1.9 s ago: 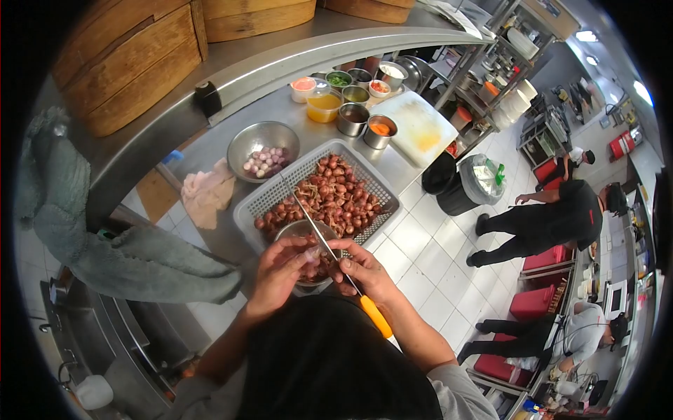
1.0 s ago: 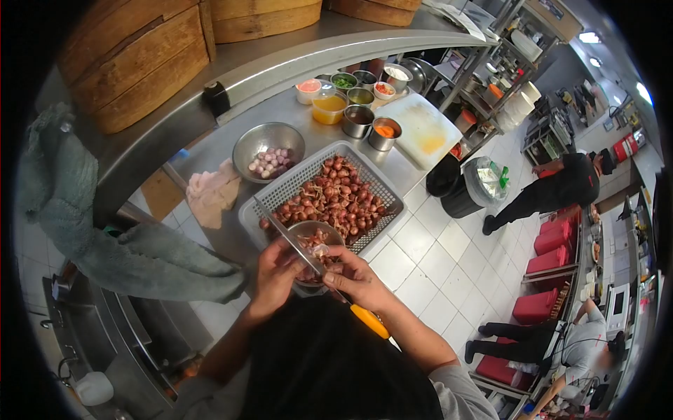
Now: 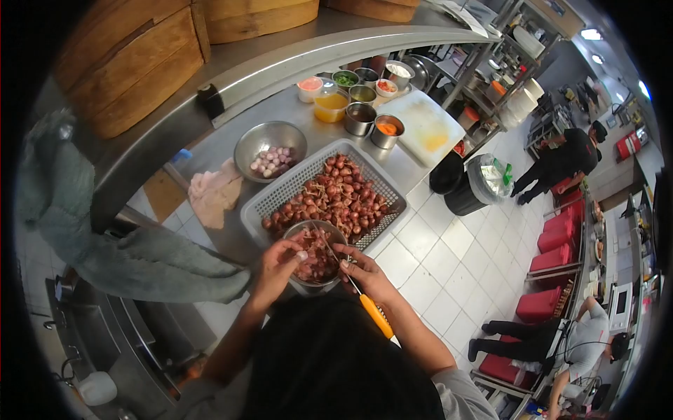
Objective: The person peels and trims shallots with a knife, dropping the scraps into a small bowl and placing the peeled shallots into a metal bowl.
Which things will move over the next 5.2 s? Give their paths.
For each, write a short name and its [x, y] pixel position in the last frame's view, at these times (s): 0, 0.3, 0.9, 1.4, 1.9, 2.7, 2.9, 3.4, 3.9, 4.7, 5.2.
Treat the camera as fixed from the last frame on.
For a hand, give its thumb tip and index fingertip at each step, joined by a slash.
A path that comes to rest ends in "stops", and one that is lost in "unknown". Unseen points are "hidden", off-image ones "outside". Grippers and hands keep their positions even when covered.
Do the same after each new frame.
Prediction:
knife with orange handle: [343, 269] [350, 261] [380, 267] [379, 279] [369, 277] [335, 263] [325, 265] [333, 266] [321, 268] [322, 264] [346, 271]
small shallot: [302, 255] [293, 235] hidden hidden hidden hidden hidden hidden hidden hidden hidden
small shallot: hidden hidden hidden hidden hidden hidden hidden [303, 252] [305, 257] [308, 266] [302, 249]
left hand: [301, 254]/[301, 249] [291, 232]/[292, 232] [309, 175]/[310, 169] [303, 196]/[309, 188] [306, 191]/[305, 189] [307, 235]/[307, 220] [304, 246]/[305, 229] [307, 249]/[310, 232] [306, 253]/[303, 232] [318, 267]/[314, 247] [294, 251]/[295, 236]
right hand: [343, 261]/[334, 247] [352, 260]/[344, 246] [382, 261]/[373, 250] [380, 265]/[372, 255] [370, 264]/[363, 253] [333, 272]/[337, 238] [322, 275]/[328, 238] [335, 271]/[331, 242] [322, 281]/[327, 242] [321, 274]/[331, 250] [344, 254]/[345, 252]

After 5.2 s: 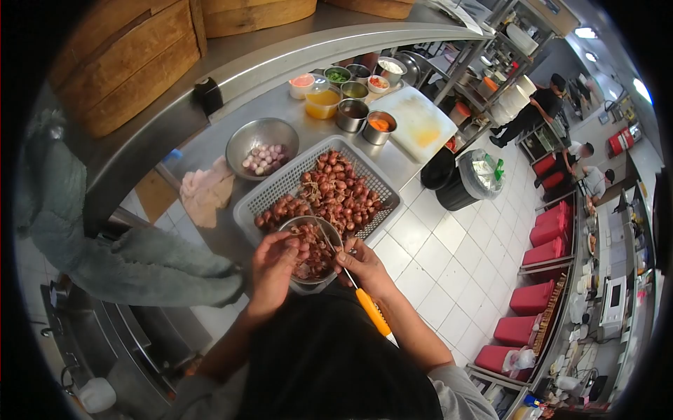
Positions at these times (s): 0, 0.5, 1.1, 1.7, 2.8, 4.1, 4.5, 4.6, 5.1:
knife with orange handle: [343, 268] [321, 269] [312, 269] [314, 258] [318, 262] [318, 264] [317, 264] [326, 268] [335, 258]
small shallot: [298, 246] hidden hidden [306, 264] [300, 263] [302, 265] [302, 267] [302, 264] [301, 243]
left hand: [290, 248]/[291, 233] [295, 251]/[296, 236] [293, 257]/[293, 240] [307, 262]/[305, 242] [295, 251]/[290, 235] [297, 253]/[295, 237] [295, 255]/[294, 237] [294, 252]/[297, 238] [300, 246]/[300, 231]
right hand: [340, 250]/[341, 249] [322, 277]/[322, 242] [314, 283]/[317, 246] [318, 263]/[326, 254] [317, 268]/[317, 246] [318, 274]/[312, 243] [320, 271]/[310, 245] [325, 264]/[311, 244] [333, 251]/[321, 234]

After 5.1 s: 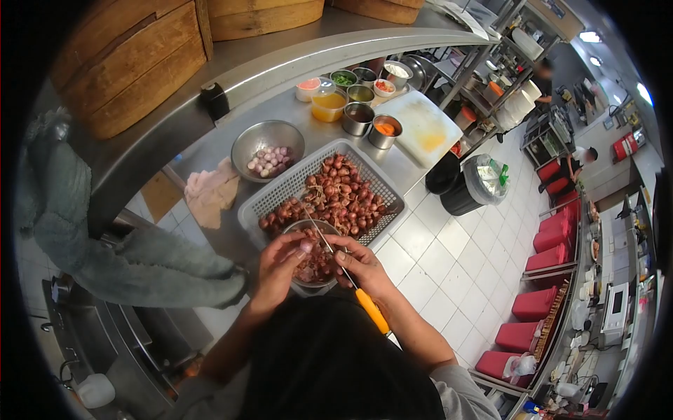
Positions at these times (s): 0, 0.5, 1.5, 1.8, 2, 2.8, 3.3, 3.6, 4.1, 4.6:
knife with orange handle: [339, 262] [319, 269] [322, 270] [317, 272] [321, 269] [339, 264] [319, 270] stops
small shallot: [305, 247] [301, 269] [302, 263] [299, 270] [302, 265] [308, 254] [304, 270] stops
right hand: [337, 256]/[325, 239] [318, 280]/[317, 242] [326, 278]/[317, 252] [321, 283]/[315, 251] [324, 278]/[314, 250] [343, 262]/[326, 245] [322, 283]/[319, 243] [320, 280]/[314, 245] stops

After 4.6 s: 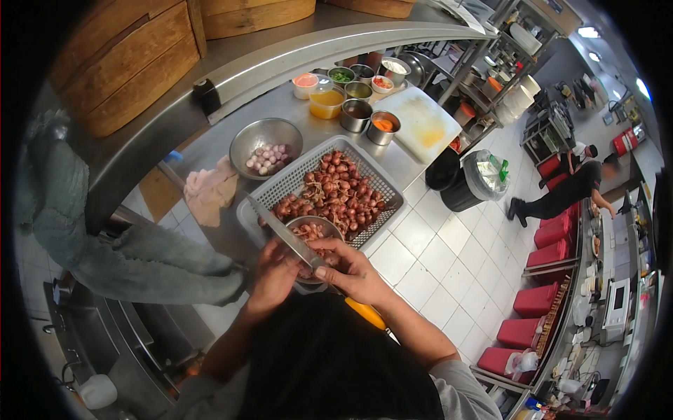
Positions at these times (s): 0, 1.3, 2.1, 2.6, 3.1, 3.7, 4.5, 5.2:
knife with orange handle: [318, 264] [328, 268] [346, 267] [352, 262] [383, 260] [347, 261] [327, 266] [335, 264]
small shallot: [304, 266] [301, 250] [252, 178] hidden hidden hidden hidden hidden
small shallot: hidden hidden hidden hidden hidden [319, 241] [306, 244] [294, 246]
left hand: [296, 252]/[294, 229] [297, 250]/[301, 235] [253, 179]/[249, 175] [302, 166]/[301, 161] [348, 186]/[353, 180] [328, 238]/[326, 225] [314, 253]/[312, 238] [286, 246]/[290, 233]
right hand: [316, 274]/[311, 245] [328, 262]/[315, 244] [345, 257]/[337, 241] [359, 261]/[343, 247] [395, 262]/[372, 250] [348, 274]/[349, 238] [327, 280]/[333, 247] [333, 252]/[336, 244]

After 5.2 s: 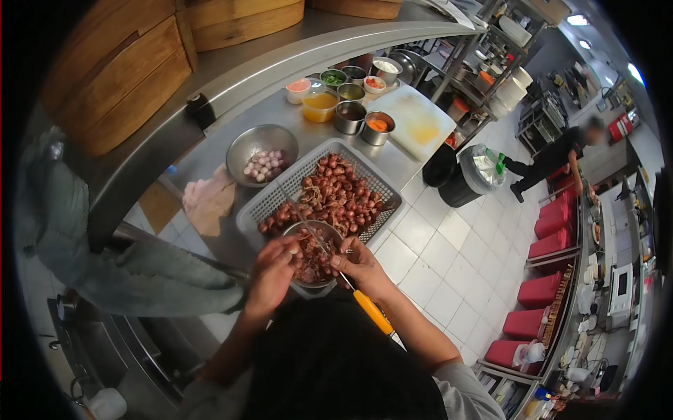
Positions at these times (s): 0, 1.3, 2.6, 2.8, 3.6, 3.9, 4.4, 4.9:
knife with orange handle: [336, 268] [317, 267] [331, 275] [327, 276] [319, 274] [319, 275] [318, 274] [332, 274]
small shallot: [296, 252] [306, 270] [305, 262] [305, 266] [302, 271] [302, 272] [302, 272] [310, 264]
left hand: [287, 253]/[290, 239] [314, 273]/[314, 257] [300, 258]/[301, 247] [300, 257]/[300, 245] [309, 266]/[302, 248] [309, 267]/[304, 246] [314, 270]/[308, 248] [310, 265]/[305, 251]
right hand: [334, 256]/[337, 247] [320, 278]/[326, 260] [335, 277]/[325, 250] [332, 282]/[322, 251] [323, 286]/[320, 259] [323, 287]/[321, 259] [322, 285]/[324, 260] [333, 272]/[324, 256]

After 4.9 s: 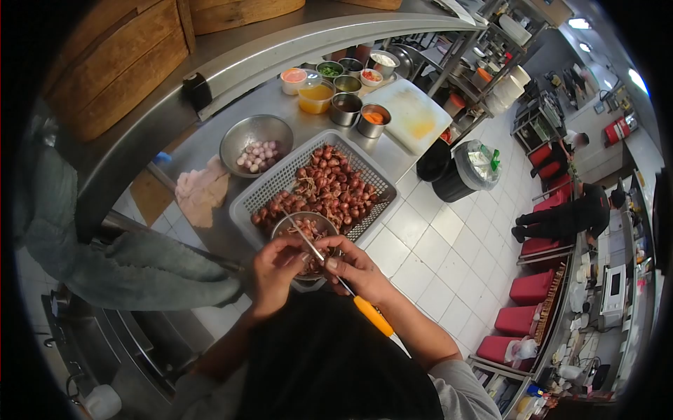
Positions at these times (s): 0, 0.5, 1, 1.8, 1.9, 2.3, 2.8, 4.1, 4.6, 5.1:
knife with orange handle: [327, 266] [315, 265] [327, 266] [313, 265] [314, 266] [330, 267] [337, 254] [316, 267] [318, 267] [330, 268]
right hand: [328, 264]/[319, 247] [318, 275]/[315, 248] [329, 263]/[318, 249] [318, 279]/[315, 246] [318, 278]/[315, 246] [332, 261]/[319, 248] [343, 253]/[329, 240] [322, 276]/[313, 246] [322, 280]/[314, 243] [332, 264]/[314, 243]

